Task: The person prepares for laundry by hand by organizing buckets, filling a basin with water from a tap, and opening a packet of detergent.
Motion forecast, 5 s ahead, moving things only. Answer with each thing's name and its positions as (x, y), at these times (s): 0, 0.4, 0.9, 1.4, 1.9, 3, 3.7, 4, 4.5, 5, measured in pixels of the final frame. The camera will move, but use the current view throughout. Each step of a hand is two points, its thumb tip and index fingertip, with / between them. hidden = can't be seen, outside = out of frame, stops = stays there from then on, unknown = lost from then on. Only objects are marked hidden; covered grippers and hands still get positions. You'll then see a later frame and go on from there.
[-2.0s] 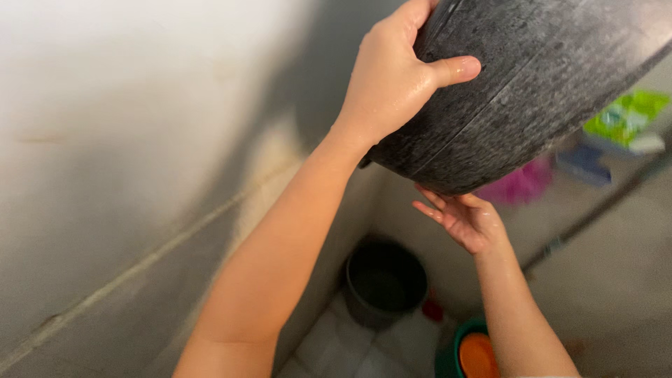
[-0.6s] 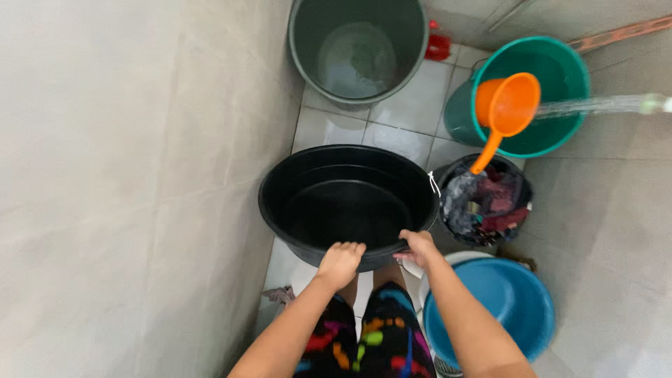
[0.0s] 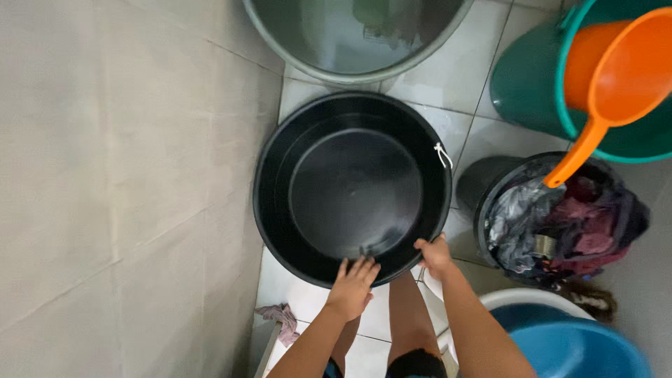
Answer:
black plastic basin: (353, 189) (358, 182) (351, 184) (351, 184) (351, 184) (351, 184) (340, 168) (346, 165) (354, 192) (315, 244)
orange water dipper: (628, 73) (628, 73) (584, 106) (563, 106) (573, 104) (353, 194) (529, 169) (554, 140) (607, 79) (607, 79)
left hand: (369, 293)/(375, 265) (358, 241)/(351, 212) (410, 229)/(404, 191) (455, 211)/(453, 169) (446, 211)/(440, 183) (307, 173)/(313, 170) (317, 247)/(308, 256) (315, 249)/(313, 252) (334, 270)/(330, 277) (379, 244)/(368, 253)
right hand: (417, 242)/(428, 235) (426, 223)/(436, 223) (505, 198)/(513, 190) (573, 142)/(569, 150) (584, 138)/(592, 138) (357, 273)/(363, 259) (475, 237)/(488, 231) unknown

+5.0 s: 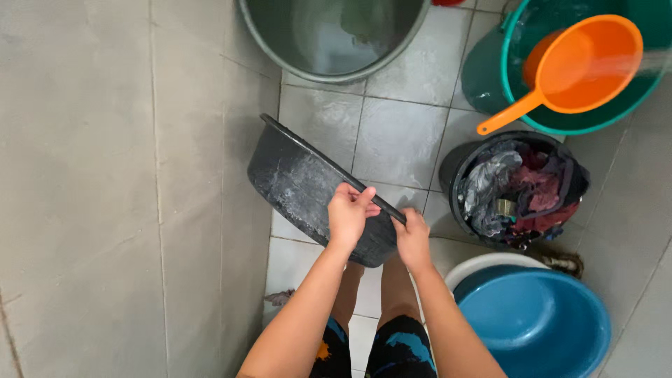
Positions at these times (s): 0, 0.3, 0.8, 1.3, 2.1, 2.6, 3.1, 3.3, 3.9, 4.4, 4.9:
black plastic basin: (323, 194) (328, 191) (345, 168) (345, 168) (346, 187) stops
left hand: (371, 187)/(364, 195) (377, 188)/(370, 194) (323, 224)/(318, 228) (325, 242)/(325, 243) (353, 201)/(332, 169) outside outside outside outside outside outside
right hand: (394, 217)/(400, 213) (396, 218)/(401, 217) (355, 242)/(361, 229) (366, 228)/(364, 216) (370, 215)/(385, 179) outside outside outside outside outside outside

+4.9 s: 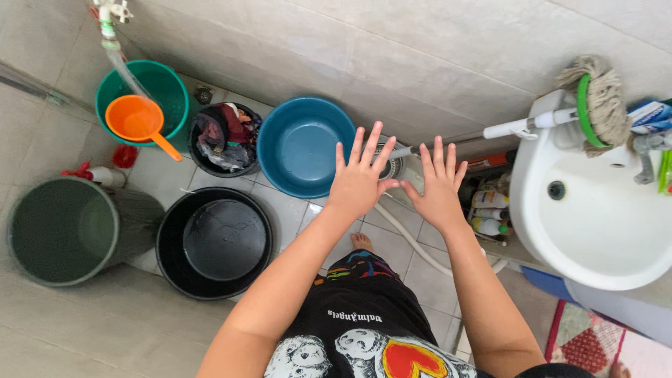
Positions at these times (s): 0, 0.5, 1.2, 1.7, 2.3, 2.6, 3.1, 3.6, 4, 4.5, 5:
white laundry soap bar: hidden hidden hidden hidden hidden outside (523, 125) (370, 171) (254, 203) (119, 291) (92, 318)
pink soap wrapper: hidden outside outside outside outside outside (547, 141) (379, 206) (244, 250) (84, 350) (53, 360)
left hand: (398, 186)/(393, 139) (459, 178)/(459, 129) (548, 151)/(561, 96) (566, 141)/(585, 88) (554, 141)/(566, 91) (547, 140)/(551, 92) (501, 147)/(484, 107) (352, 174)/(348, 162) (241, 216)/(233, 205) (107, 316)/(115, 297) (90, 328)/(94, 313)
right hand: (401, 185)/(422, 146) (463, 175)/(484, 138) (588, 139)/(605, 118) outside outside outside (554, 127)/(523, 120) (387, 162)/(366, 176) (265, 219)/(260, 197) (121, 278)/(121, 267) (62, 311)/(71, 308)

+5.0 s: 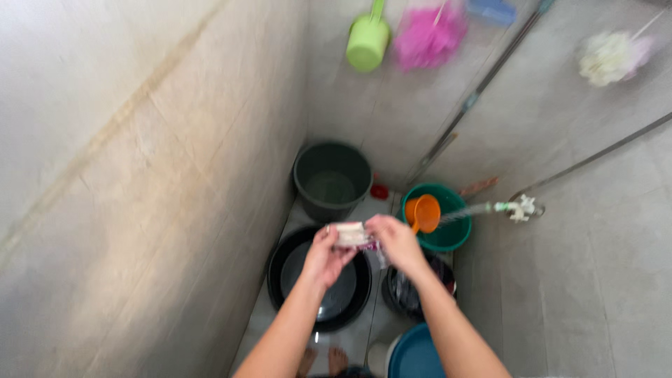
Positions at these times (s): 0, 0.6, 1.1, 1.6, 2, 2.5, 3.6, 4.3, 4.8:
white laundry soap bar: (350, 234) (357, 235) (364, 243) (378, 244) (390, 234) (363, 241) (461, 354) outside outside
pink soap wrapper: (363, 245) (366, 250) (369, 258) (352, 240) (352, 257) (369, 279) outside outside outside
left hand: (332, 227)/(339, 225) (338, 222)/(341, 222) (345, 225)/(347, 227) (328, 218)/(329, 220) (326, 235)/(329, 229) (355, 237)/(362, 238) (460, 343)/(458, 343) outside outside
right hand: (372, 226)/(367, 226) (370, 249)/(370, 240) (377, 253)/(377, 248) (393, 255)/(389, 252) (403, 248)/(397, 246) (375, 255)/(374, 246) outside outside outside

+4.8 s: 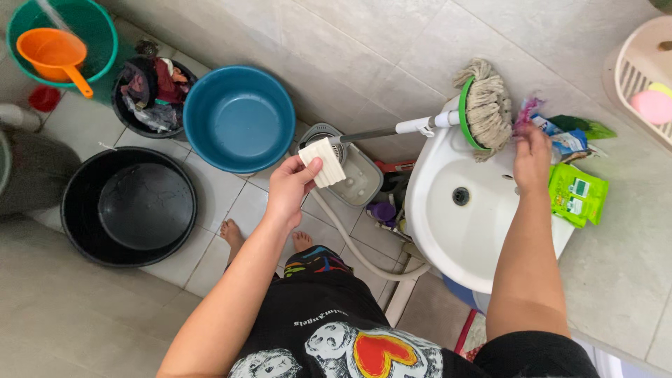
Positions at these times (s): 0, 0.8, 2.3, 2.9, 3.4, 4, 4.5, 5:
white laundry soap bar: (322, 163) (257, 182) outside (171, 99) (153, 89) (141, 99) stops
pink soap wrapper: (527, 113) (522, 140) hidden hidden hidden hidden hidden hidden
left hand: (317, 159)/(319, 158) (251, 179)/(254, 177) outside (43, 121)/(17, 111) (63, 123)/(43, 112) (32, 123)/(7, 111) outside outside
right hand: (522, 139)/(521, 129) (535, 171)/(560, 157) (26, 178)/(27, 174) (178, 97)/(180, 93) (157, 106)/(156, 78) (126, 99)/(129, 65) outside outside

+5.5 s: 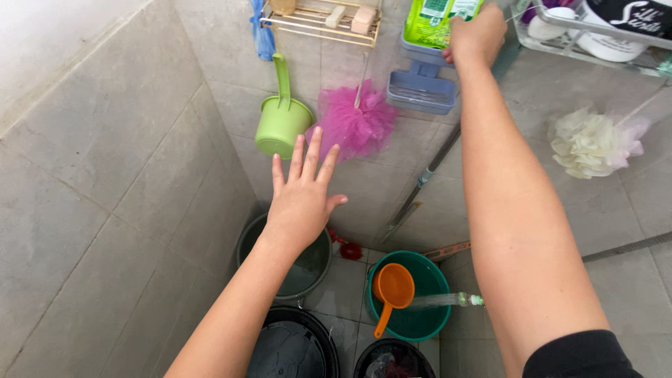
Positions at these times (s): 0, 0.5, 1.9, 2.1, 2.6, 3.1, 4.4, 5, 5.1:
green detergent packet: (439, 21) hidden outside outside outside (297, 355) (267, 355) stops
left hand: (344, 200)/(335, 144) (327, 210)/(304, 161) outside outside outside outside (258, 350)/(259, 346) stops

